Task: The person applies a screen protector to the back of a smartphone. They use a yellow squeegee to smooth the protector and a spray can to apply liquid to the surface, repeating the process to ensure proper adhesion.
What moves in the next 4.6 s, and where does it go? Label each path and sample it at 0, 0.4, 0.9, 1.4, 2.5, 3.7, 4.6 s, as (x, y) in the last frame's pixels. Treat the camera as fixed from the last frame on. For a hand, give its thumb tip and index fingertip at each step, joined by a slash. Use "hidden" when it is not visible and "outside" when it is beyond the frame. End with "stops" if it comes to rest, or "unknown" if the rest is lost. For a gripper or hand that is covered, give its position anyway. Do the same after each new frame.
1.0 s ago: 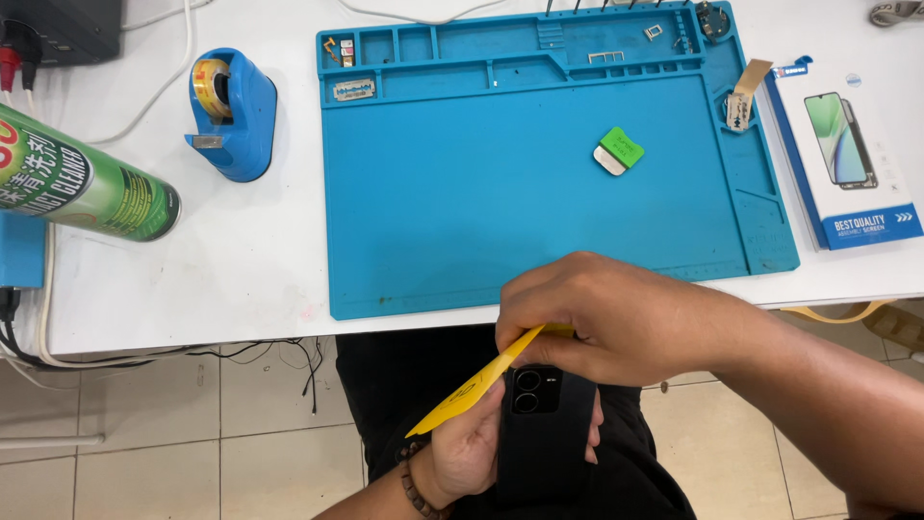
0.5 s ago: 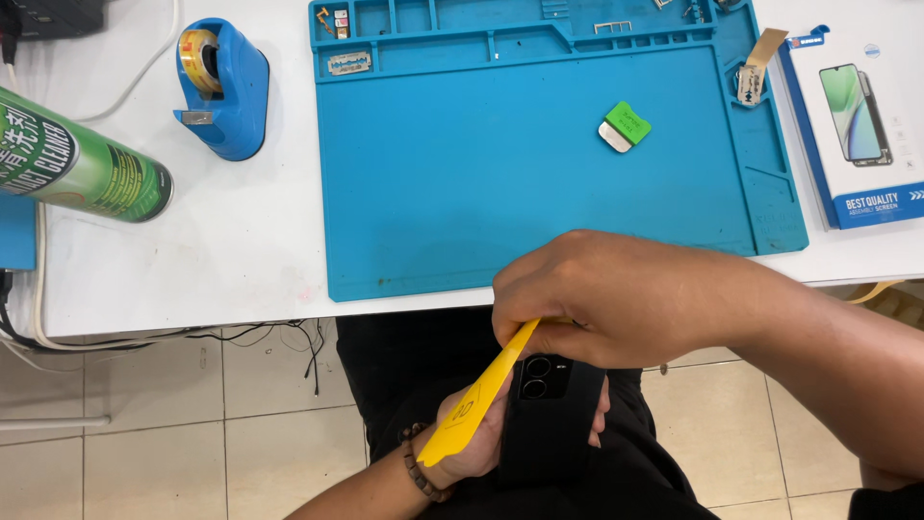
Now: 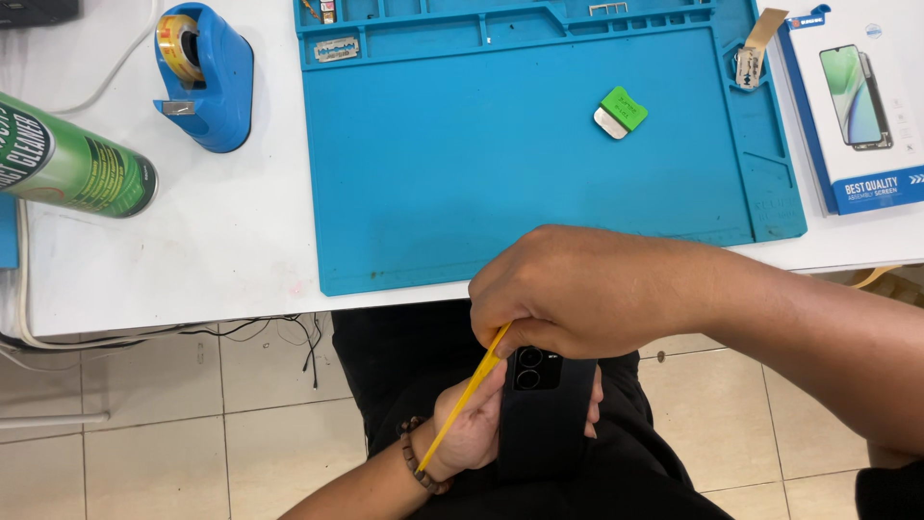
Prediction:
yellow 9D plastic card: (468, 393) (472, 408) (478, 407) (495, 370) (584, 276) (541, 140) (541, 140)
black smartphone: (546, 404) (548, 408) (547, 407) (553, 401) (524, 389) (422, 295) (394, 209)
left hand: (507, 369)/(592, 388) (528, 364)/(598, 397) (520, 363)/(594, 398) (517, 361)/(598, 387) (467, 349)/(540, 316) (336, 306)/(435, 210) (284, 220)/(388, 114)
right hand: (498, 362)/(508, 366) (501, 359)/(518, 372) (500, 353)/(523, 368) (531, 352)/(525, 355) (579, 340)/(579, 333) (533, 236)/(559, 146) (454, 247)/(459, 234)

